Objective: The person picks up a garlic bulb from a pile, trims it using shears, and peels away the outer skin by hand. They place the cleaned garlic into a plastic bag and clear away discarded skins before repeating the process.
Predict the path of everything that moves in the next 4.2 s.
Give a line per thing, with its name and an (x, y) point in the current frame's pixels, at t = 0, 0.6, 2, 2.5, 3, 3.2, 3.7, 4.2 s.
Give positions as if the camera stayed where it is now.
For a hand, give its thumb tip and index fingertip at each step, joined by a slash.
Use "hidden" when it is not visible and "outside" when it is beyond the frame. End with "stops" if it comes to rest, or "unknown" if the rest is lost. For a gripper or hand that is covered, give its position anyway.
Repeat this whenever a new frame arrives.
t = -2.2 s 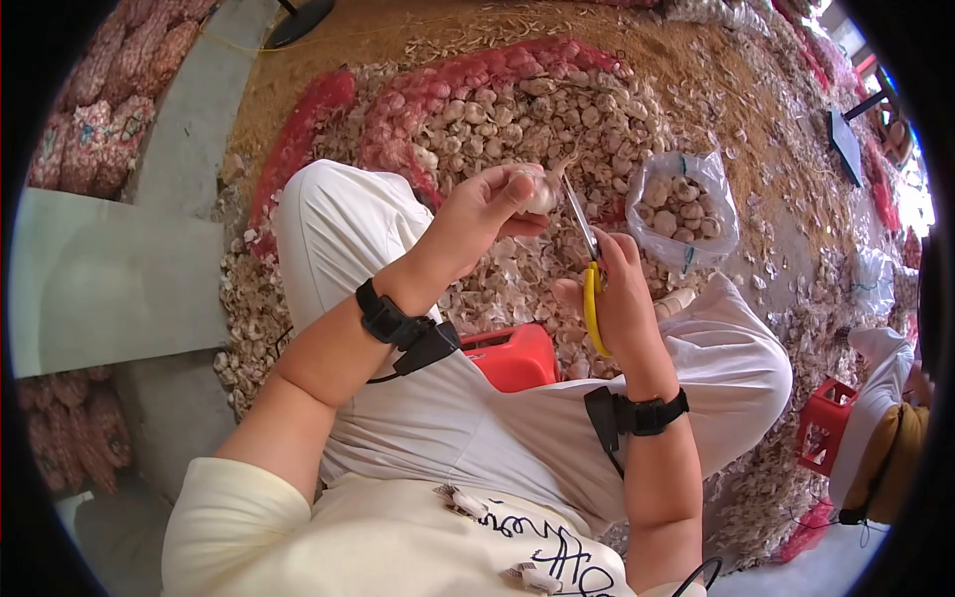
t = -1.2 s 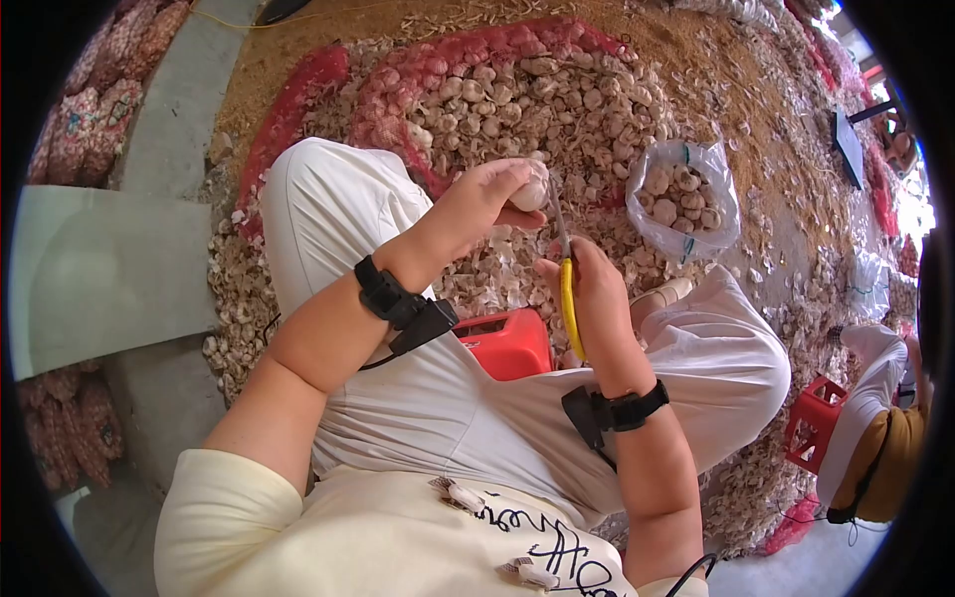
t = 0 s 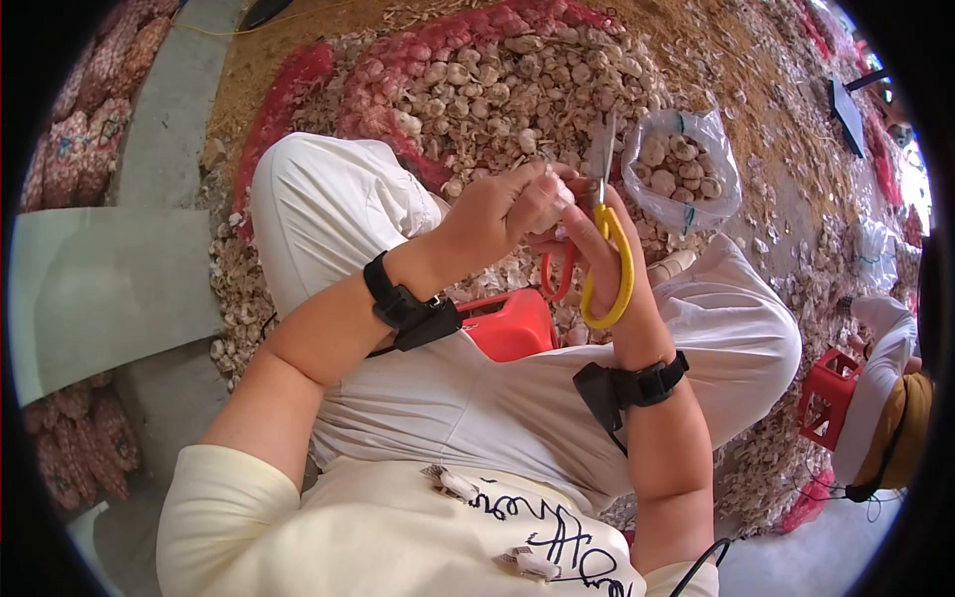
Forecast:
small white garlic bulb: (549, 203) (574, 198) (575, 196) (574, 192) (573, 193) (559, 205) (567, 203) (559, 206)
left hand: (560, 193)/(564, 181) (532, 156)/(546, 159) (555, 191)/(549, 170) (571, 210)/(558, 188) (526, 147)/(525, 127) (558, 224)/(567, 172) (563, 200)/(561, 184) (561, 223)/(563, 184)
right hand: (568, 205)/(566, 183) (596, 201)/(581, 180) (576, 208)/(582, 174) (579, 207)/(585, 170) (570, 216)/(587, 174) (551, 225)/(575, 178) (558, 224)/(578, 179) (560, 222)/(578, 185)

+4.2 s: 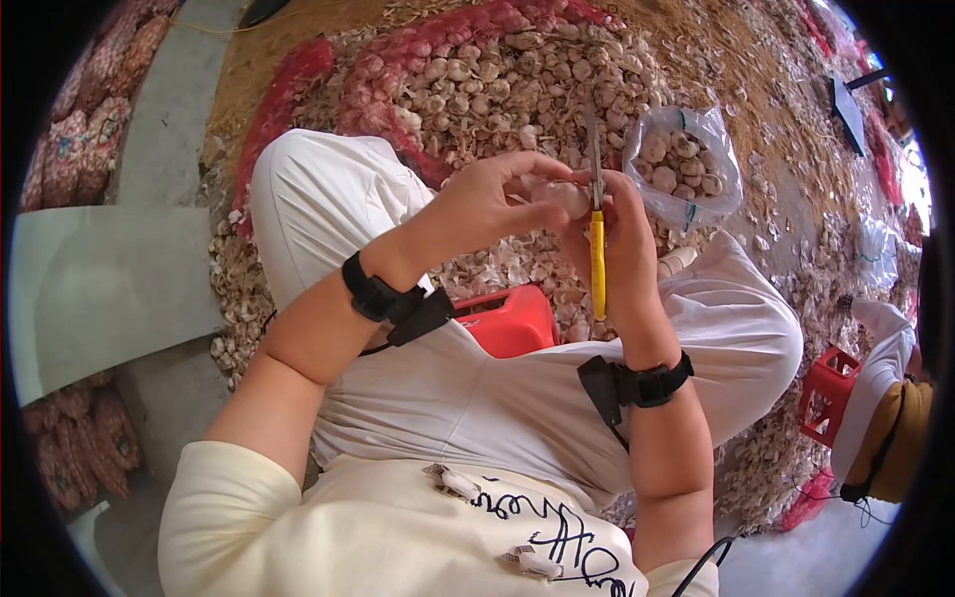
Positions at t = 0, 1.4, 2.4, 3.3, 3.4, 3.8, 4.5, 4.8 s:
shears with yellow and red handles: (597, 213) (610, 214) (616, 216) (623, 208) (613, 206) (594, 218) (612, 214) (626, 197)
small white garlic bulb: (561, 201) (565, 201) (561, 188) (542, 197) (553, 196) (551, 218) (562, 209) (543, 196)
left hand: (564, 218)/(565, 179) (557, 184)/(557, 173) (551, 165)/(566, 173) (533, 146)/(566, 170) (567, 175)/(581, 171) (582, 258)/(566, 183) (589, 228)/(588, 186) (554, 179)/(557, 194)
right hand: (562, 218)/(580, 181) (560, 228)/(586, 177) (569, 222)/(595, 169) (586, 196)/(599, 174) (572, 201)/(584, 176) (562, 216)/(570, 197) (582, 204)/(585, 201) (598, 191)/(622, 177)

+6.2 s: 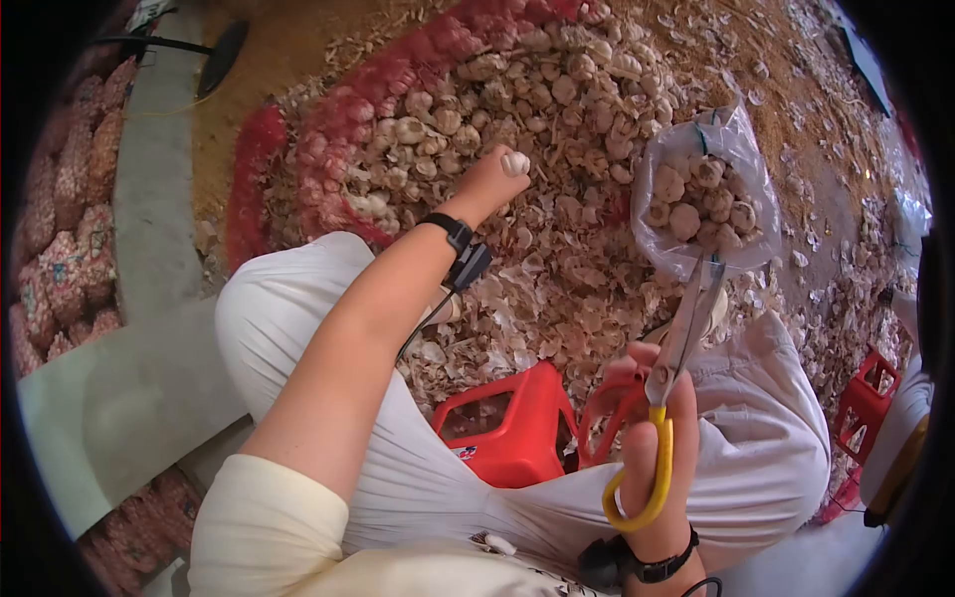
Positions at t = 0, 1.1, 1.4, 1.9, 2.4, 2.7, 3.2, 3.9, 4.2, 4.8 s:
shears with yellow and red handles: (657, 397) outside (476, 582) (501, 529) (460, 513) stops
large white garlic bulb: (513, 164) (435, 398) (463, 387) (462, 373) (453, 382) (500, 395) (509, 441) (521, 453) (527, 450) (515, 433)
left hand: (527, 184)/(512, 164) (384, 398)/(472, 367) (471, 417)/(465, 346) (413, 347)/(485, 352) (404, 350)/(486, 352) (473, 416)/(514, 354) (484, 436)/(520, 391) (489, 461)/(516, 414) (477, 370)/(498, 333) (518, 482)/(515, 370)
right hand: (638, 431)/(637, 349) (480, 478)/(524, 431) (484, 459)/(535, 405) (519, 425)/(553, 391) (554, 345)/(576, 297) (511, 420)/(510, 355) (527, 457)/(510, 406) (560, 452)/(522, 398) (571, 471)/(534, 406) (510, 459)/(529, 399)

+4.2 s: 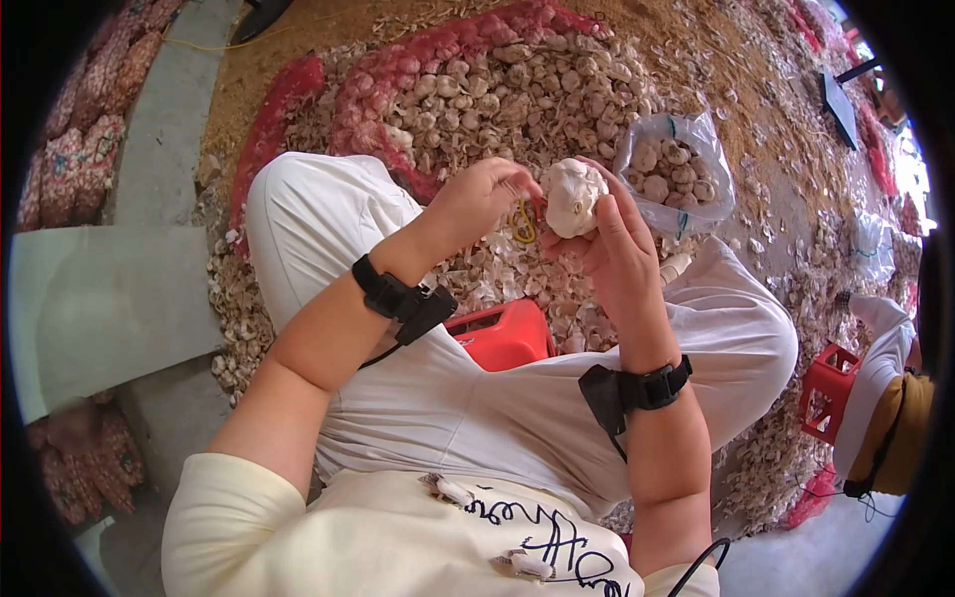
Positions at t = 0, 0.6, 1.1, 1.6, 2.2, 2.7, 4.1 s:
large white garlic bulb: (573, 197) (559, 197) (552, 196) (554, 188) (561, 202) (574, 207) (592, 190)
left hand: (526, 169)/(532, 171) (566, 230)/(557, 160) (561, 241)/(556, 159) (559, 219)/(559, 152) (567, 230)/(568, 174) (535, 167)/(550, 176) (536, 162)/(536, 165)
right hand: (611, 193)/(577, 165) (554, 222)/(571, 168) (567, 219)/(568, 198) (596, 196)/(616, 159) (582, 201)/(562, 183) (618, 199)/(558, 186) (635, 193)/(569, 181)

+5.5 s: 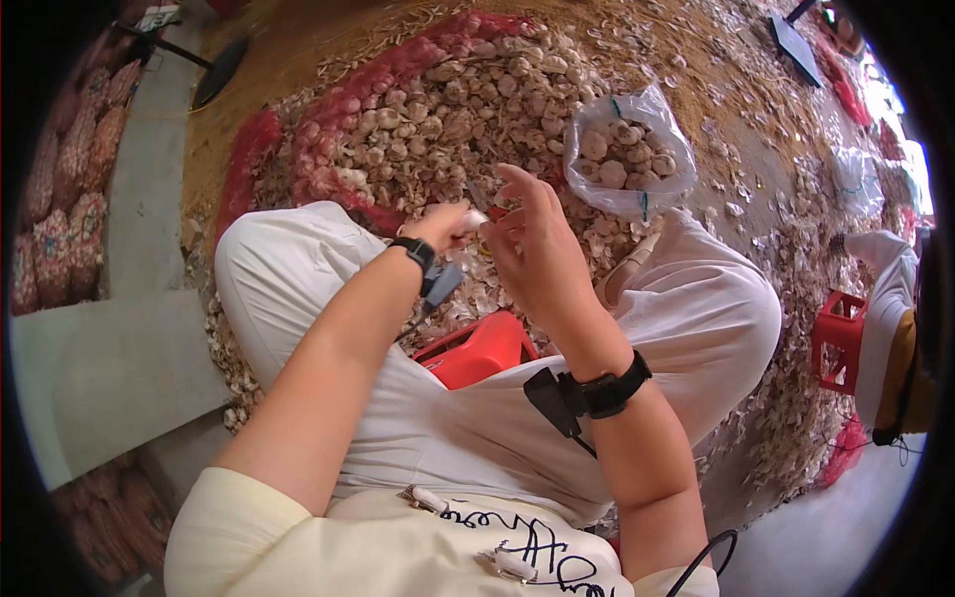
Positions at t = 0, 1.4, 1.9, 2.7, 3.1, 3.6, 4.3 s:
shears with yellow and red handles: (496, 236) (496, 236) (496, 236) (506, 177) (477, 198) (503, 207) (509, 228)
large cream garlic bulb: hidden (424, 131) (485, 199) (467, 140) (452, 150) (387, 185) (379, 175)
left hand: (467, 201)/(479, 214) (439, 132)/(425, 130) (494, 186)/(483, 190) (465, 122)/(473, 132) (447, 129)/(456, 139) (364, 160)/(405, 156) (344, 148)/(395, 142)
right hand: (488, 230)/(507, 174) (503, 238)/(503, 196) (513, 246)/(511, 205) (585, 192)/(589, 175) (462, 187)/(444, 187) (470, 221)/(470, 194) (445, 266)/(466, 210)

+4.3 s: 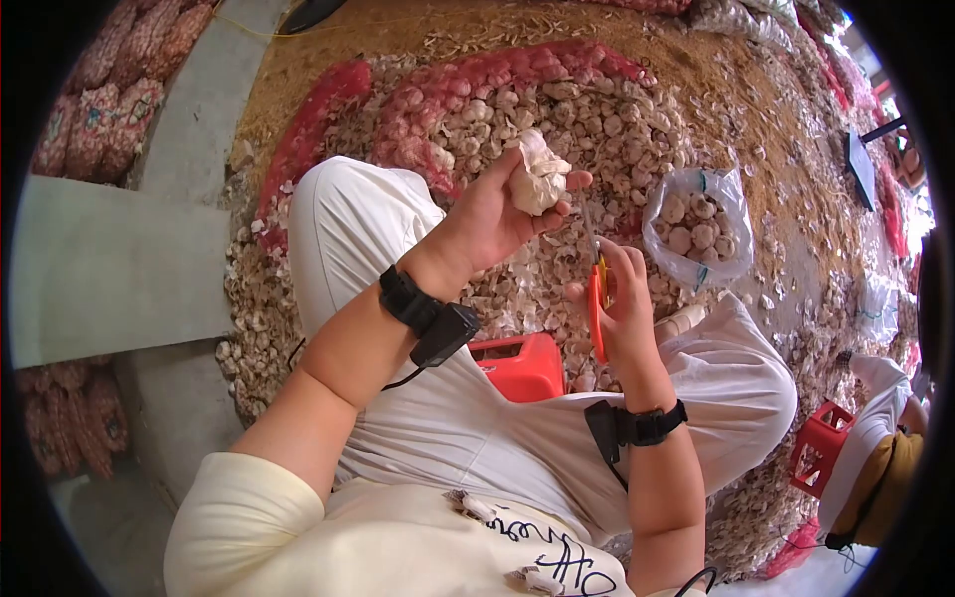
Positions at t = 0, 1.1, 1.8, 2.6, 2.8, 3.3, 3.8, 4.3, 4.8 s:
shears with yellow and red handles: (597, 264) (596, 265) (596, 287) hidden hidden hidden hidden hidden hidden
large cream garlic bulb: (537, 181) (559, 200) (536, 192) (578, 250) (573, 232) (585, 239) (587, 237) (600, 247) (595, 250)
left hand: (515, 140)/(561, 156) (550, 175)/(576, 194) (524, 164)/(550, 182) (584, 228)/(598, 242) (559, 196)/(593, 229) (592, 247)/(598, 212) (575, 208)/(599, 217) (609, 264)/(603, 212) (600, 250)/(606, 227)
right hand: (566, 288)/(596, 243) (564, 285)/(599, 235) (578, 293)/(598, 275) (601, 253)/(609, 245) (639, 245)/(639, 239) (591, 265)/(609, 241) (620, 249)/(624, 227) (624, 252)/(615, 212) (618, 257)/(608, 218)

